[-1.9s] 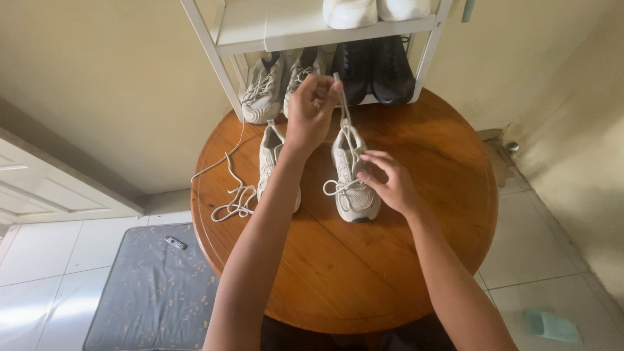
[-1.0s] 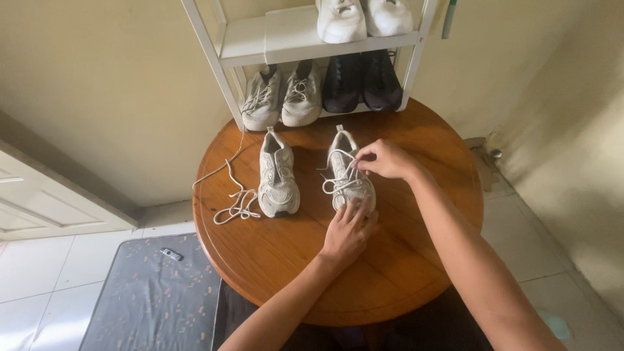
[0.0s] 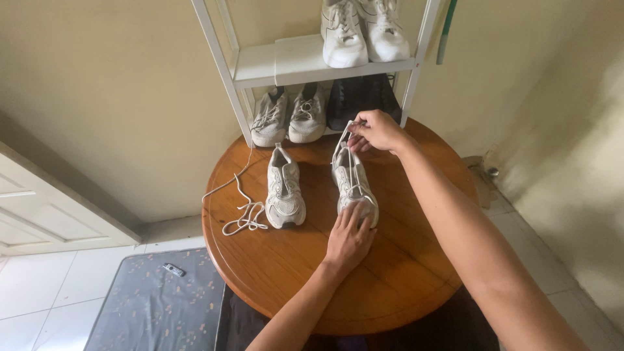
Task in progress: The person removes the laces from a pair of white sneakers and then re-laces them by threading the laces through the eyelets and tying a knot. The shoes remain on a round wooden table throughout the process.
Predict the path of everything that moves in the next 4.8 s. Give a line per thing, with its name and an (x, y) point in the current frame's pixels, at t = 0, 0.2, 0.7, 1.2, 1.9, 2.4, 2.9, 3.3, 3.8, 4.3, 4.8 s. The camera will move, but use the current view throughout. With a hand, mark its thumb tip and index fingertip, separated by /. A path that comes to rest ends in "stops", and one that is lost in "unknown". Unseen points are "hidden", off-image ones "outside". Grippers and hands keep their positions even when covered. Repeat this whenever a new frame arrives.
white shoelace: (351, 156) (351, 153) (347, 143) (350, 141) (361, 168) (364, 162) (361, 154) (360, 158) (359, 162) (358, 166) (357, 170)
left hand: (374, 229)/(370, 212) (372, 229)/(370, 211) (371, 229)/(368, 214) (371, 230)/(369, 214) (373, 232)/(367, 215) (364, 200)/(362, 190) (361, 178)/(356, 165) (358, 176)/(355, 171) (356, 177)/(353, 171) (352, 178)/(343, 169) (328, 172)/(317, 164)
right hand: (350, 127)/(351, 133) (355, 117)/(354, 124) (350, 100)/(353, 108) (356, 97)/(358, 104) (381, 150)/(388, 123) (370, 161)/(379, 188) (368, 166)/(363, 156) (364, 173)/(360, 158) (363, 174)/(361, 162) (367, 171)/(374, 150) (389, 155)/(390, 149)

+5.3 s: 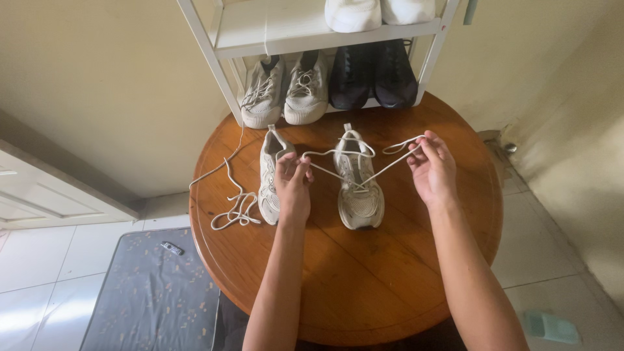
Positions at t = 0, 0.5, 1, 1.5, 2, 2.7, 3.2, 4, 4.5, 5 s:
white shoelace: (360, 174) (361, 176) (365, 160) (364, 161) (363, 162) (369, 182) (383, 188) (385, 193) (381, 189) (367, 188)
left hand: (305, 161)/(295, 156) (302, 165)/(298, 160) (340, 175)/(334, 172) (344, 175)/(324, 162) (339, 171)/(329, 152) (325, 184)/(326, 180) (343, 173)/(340, 168) (353, 180)/(355, 174) (352, 184)/(353, 176) (350, 191)/(348, 187)
right hand: (424, 139)/(426, 132) (434, 142)/(435, 135) (371, 167)/(374, 160) (366, 173)/(373, 159) (371, 168)/(374, 159) (384, 168)/(383, 154) (397, 182)/(408, 169) (392, 170)/(399, 152) (382, 170)/(385, 159) (373, 192)/(373, 186)

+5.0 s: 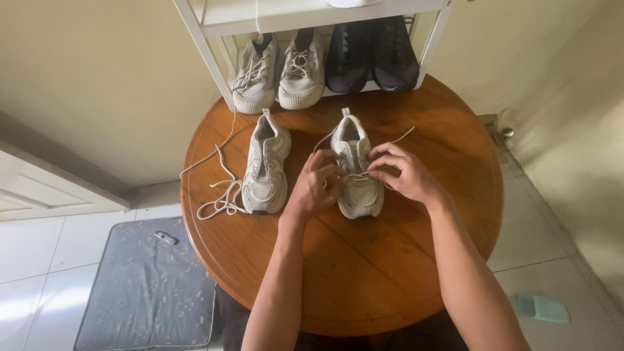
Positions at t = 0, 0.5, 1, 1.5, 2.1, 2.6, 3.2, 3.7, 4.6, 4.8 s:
white shoelace: (363, 175) (360, 169) (362, 167) (376, 177) (381, 182) (393, 185) (393, 186) (390, 188) (417, 146) (437, 154)
left hand: (345, 178)/(343, 174) (334, 173)/(336, 161) (334, 166)/(335, 160) (355, 175)/(353, 164) (352, 174)/(353, 166) (349, 176)/(353, 166) (356, 176)/(355, 168) (339, 162)/(341, 148) (360, 178)/(353, 170) (354, 178)/(352, 171)
right hand: (369, 178)/(369, 173) (368, 163)/(368, 156) (369, 161)/(369, 159) (385, 181)/(381, 178) (381, 165)/(391, 158) (416, 163)/(419, 149) (402, 151)/(409, 146) (389, 146)/(396, 135) (500, 76)/(491, 76) (525, 66)/(516, 63)

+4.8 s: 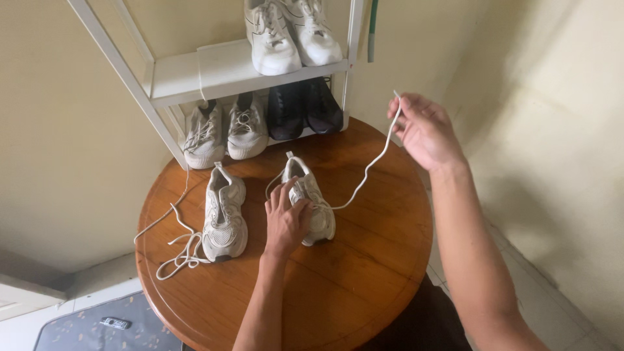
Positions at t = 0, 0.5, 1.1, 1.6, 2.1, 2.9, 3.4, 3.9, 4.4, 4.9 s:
white shoelace: (367, 172) (365, 193) (335, 207) (325, 204) (322, 204) (327, 205) (324, 203) (321, 202) (325, 206) (316, 204)
left hand: (310, 207)/(308, 202) (308, 212)/(308, 203) (306, 215)/(310, 207) (309, 212)/(310, 208) (310, 214)/(312, 206) (307, 203)/(302, 195) (310, 206)/(310, 198) (313, 209)/(313, 203) (312, 209)/(312, 203) (303, 196)/(302, 192)
right hand: (405, 103)/(400, 102) (365, 152)/(368, 152) (333, 198)/(336, 196) (327, 202)/(329, 200) (324, 205)/(326, 202) (331, 197)/(310, 191) (325, 201)/(316, 193) (324, 203)/(323, 197) (325, 206)/(323, 201) (330, 190)/(312, 187)

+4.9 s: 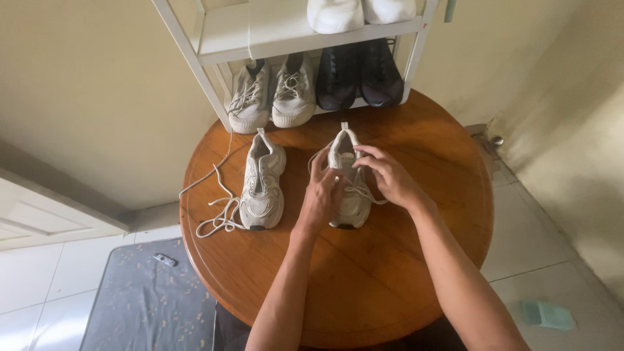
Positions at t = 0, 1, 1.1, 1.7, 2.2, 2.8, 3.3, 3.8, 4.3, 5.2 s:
white shoelace: (358, 188) (349, 187) (350, 186) (330, 180) (352, 187) (347, 185) (328, 176) (346, 185) stops
left hand: (345, 177)/(344, 172) (338, 182)/(337, 171) (337, 182)/(337, 172) (293, 165)/(295, 165) (343, 186)/(340, 175) (336, 183)/(334, 179) (292, 168)/(290, 166) (342, 187)/(342, 175) (337, 185)/(338, 181) (341, 186)/(345, 181)
right hand: (375, 173)/(356, 167) (363, 190)/(363, 155) (358, 202)/(360, 156) (351, 216)/(354, 156) (361, 208)/(367, 152) (355, 207)/(358, 155) (357, 203)/(358, 159) stops

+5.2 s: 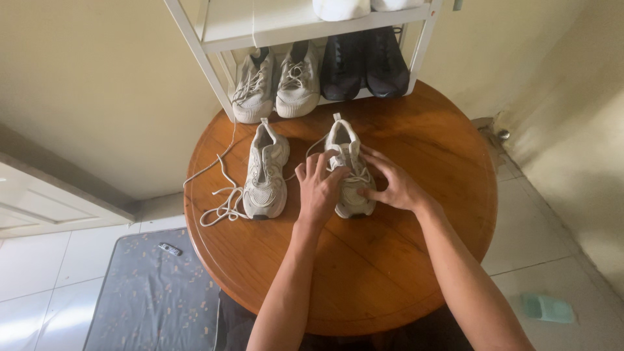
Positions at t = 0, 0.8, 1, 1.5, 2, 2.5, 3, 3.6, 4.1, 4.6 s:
white shoelace: (345, 174) (331, 172) (325, 168) (320, 167) (321, 170) (353, 165) (363, 168) (400, 135) (423, 112) (433, 92)
left hand: (342, 177)/(346, 172) (313, 163)/(315, 161) (306, 162)/(307, 160) (290, 161)/(289, 154) (295, 157)/(298, 158) (356, 177)/(361, 171) (372, 191)/(345, 157) (362, 206)/(340, 151) stops
right hand: (358, 196)/(360, 152) (361, 196)/(360, 154) (360, 196)/(361, 155) (360, 197)/(359, 154) (357, 196)/(357, 159) (362, 175)/(357, 162) (370, 166)/(369, 162) (428, 110)/(424, 109) (491, 51)/(487, 55) (531, 3)/(523, 7)

